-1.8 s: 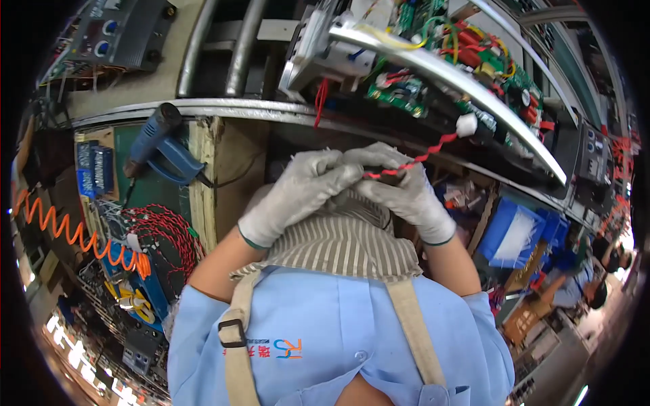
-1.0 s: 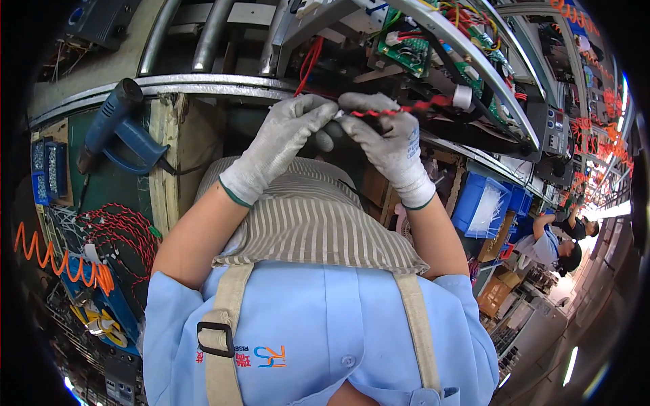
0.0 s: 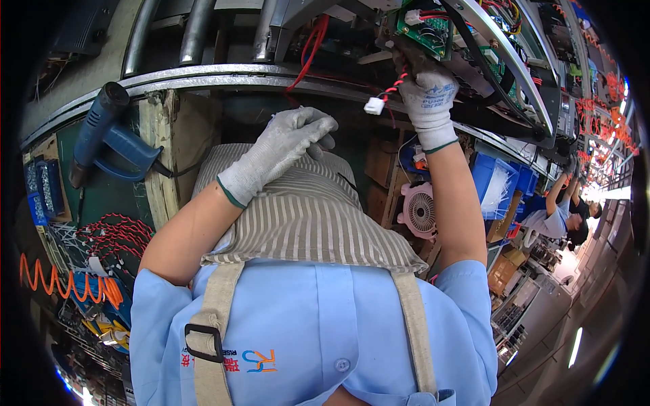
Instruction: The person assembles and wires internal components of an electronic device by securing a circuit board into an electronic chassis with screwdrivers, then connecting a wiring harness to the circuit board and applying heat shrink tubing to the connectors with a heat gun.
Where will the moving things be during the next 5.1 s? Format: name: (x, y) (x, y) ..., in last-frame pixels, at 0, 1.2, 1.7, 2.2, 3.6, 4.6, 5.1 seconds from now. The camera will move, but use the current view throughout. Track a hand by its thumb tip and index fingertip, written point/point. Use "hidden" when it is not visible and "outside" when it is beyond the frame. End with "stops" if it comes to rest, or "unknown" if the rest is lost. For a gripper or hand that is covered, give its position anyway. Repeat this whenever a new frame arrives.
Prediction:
twisted red-black wire with white connectors: (393, 87) (370, 96) (372, 86) (377, 57) hidden hidden hidden
red plastic stool: hidden hidden hidden hidden hidden (302, 227) (260, 201)
left hand: (330, 120)/(330, 128) (336, 118)/(335, 115) (334, 104)/(327, 86) (326, 112)/(316, 89) (317, 87)/(315, 57) (324, 209)/(315, 202) (273, 187)/(267, 182)
right hand: (399, 57)/(396, 47) (395, 77)/(389, 59) (362, 98)/(366, 94) (348, 57)/(351, 56) (323, 57)/(329, 66) (368, 65)/(362, 45) (353, 79)/(350, 63)

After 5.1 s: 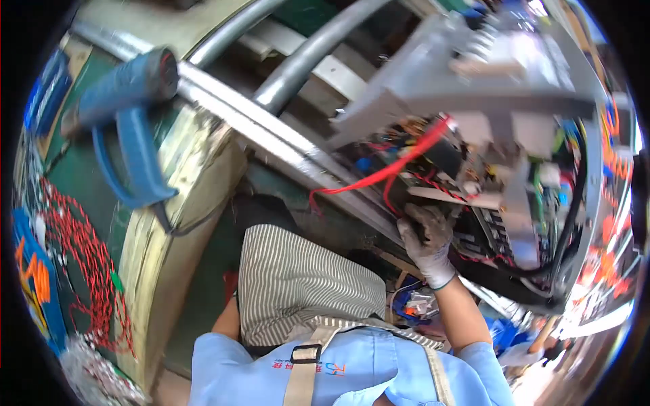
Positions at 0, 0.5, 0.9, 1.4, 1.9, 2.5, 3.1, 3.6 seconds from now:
bunch of red lead wires: (391, 170) (391, 170) (391, 170) (391, 170) (412, 189) (380, 147) (389, 158) (419, 144)
left hand: (250, 277)/(246, 268) (360, 218)/(372, 197) (355, 207)/(369, 173) (365, 206)/(375, 181) (413, 190)/(410, 182) (368, 146)/(357, 134) (378, 150)/(381, 116) (399, 134)/(426, 74)
right hand: (402, 224)/(409, 208) (389, 208)/(404, 195) (382, 215)/(401, 204) (381, 204)/(392, 188) (409, 215)/(416, 204) (437, 144)/(444, 130) (435, 160)/(447, 137) (428, 157)/(443, 134)

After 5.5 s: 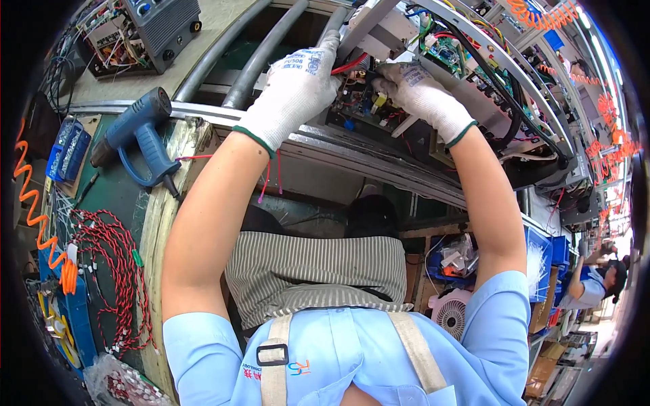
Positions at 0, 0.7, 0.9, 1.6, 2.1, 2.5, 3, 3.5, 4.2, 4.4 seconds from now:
bunch of red lead wires: (343, 69) (186, 151) (282, 180) (289, 168) (295, 184) (325, 110) stops
left hand: (335, 79)/(331, 32) (342, 52)/(344, 34) (339, 51)/(339, 36) (355, 53)/(346, 25) (364, 53)/(354, 23) (382, 120)/(387, 90) (386, 97)/(379, 68) (388, 81)/(384, 71) (392, 93)/(387, 74) (386, 91)/(376, 72)
right hand: (373, 85)/(378, 80) (395, 76)/(402, 62) (382, 70)/(392, 48) (380, 67)/(393, 54) (405, 73)/(415, 62) (403, 79)/(409, 63) (400, 83)/(404, 62) (521, 47)/(527, 27) (519, 48)/(523, 33) (522, 47)/(524, 37)

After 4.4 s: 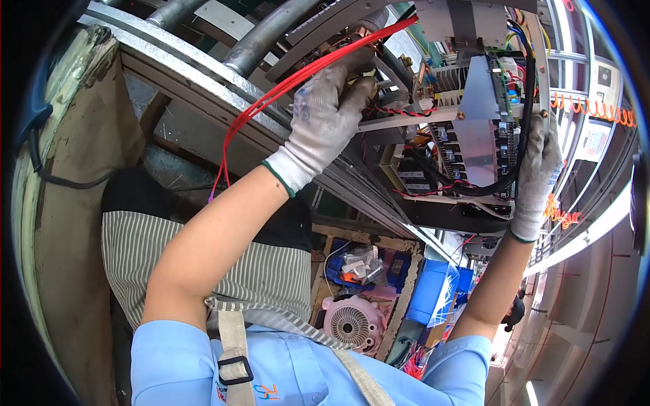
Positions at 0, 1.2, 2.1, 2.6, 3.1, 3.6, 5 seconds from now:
left hand: (369, 83)/(368, 56) (377, 74)/(377, 55) (366, 51)/(373, 50) (358, 59)/(364, 60) (322, 54)/(332, 47) (323, 51)/(336, 50) (311, 56)/(311, 52)
right hand: (537, 122)/(534, 109) (545, 127)/(544, 116) (537, 123)/(543, 111) (524, 112)/(537, 96) (508, 106)/(527, 93) (508, 102)/(526, 91) (510, 128)/(536, 125)

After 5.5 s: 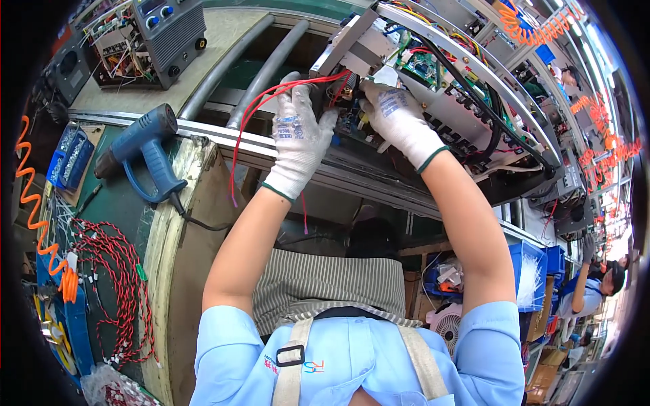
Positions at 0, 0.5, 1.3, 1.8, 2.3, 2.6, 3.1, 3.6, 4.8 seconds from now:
bunch of red lead wires: (266, 96) (266, 96) (266, 96) (266, 96) (266, 96) (266, 96) (266, 96) (266, 96) (342, 135)
green-handled pliers: hidden hidden hidden hidden (499, 354) (499, 354) (499, 354) (524, 357) (383, 202)
left hand: (331, 111)/(308, 88) (319, 108)/(305, 92) (325, 112)/(316, 97) (335, 119)/(327, 101) (285, 77)/(262, 63) (270, 83)/(255, 69) (263, 111)/(257, 98) (280, 124)/(277, 104) (325, 138)/(324, 139)
right hand: (365, 101)/(367, 91) (352, 81)/(362, 84) (364, 105)/(368, 98) (357, 121)/(374, 88) (476, 147)/(509, 158) (471, 122)/(504, 144) (491, 359)/(494, 360) (522, 356)/(521, 358) (375, 224)/(366, 219)

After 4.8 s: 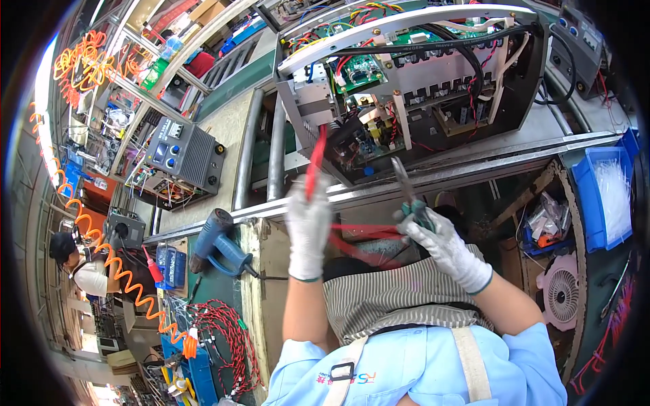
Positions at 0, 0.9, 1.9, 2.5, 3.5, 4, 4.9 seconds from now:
bunch of red lead wires: (313, 178) (309, 161) (314, 197) (347, 193) (347, 193) (347, 193) (341, 158)
green-handled pliers: (410, 199) (351, 179) hidden hidden hidden hidden hidden
blue heat gun: (211, 240) (211, 240) (211, 240) (211, 240) (353, 233) (501, 253) (433, 200)
left hand: (327, 176)/(330, 175) (315, 159)/(311, 147) (316, 213)/(322, 207) (233, 256)/(212, 260) (366, 289)/(333, 266) (447, 308)/(448, 260) (348, 176)/(327, 162)
right hand: (404, 225)/(401, 222) (335, 187)/(335, 194) unknown

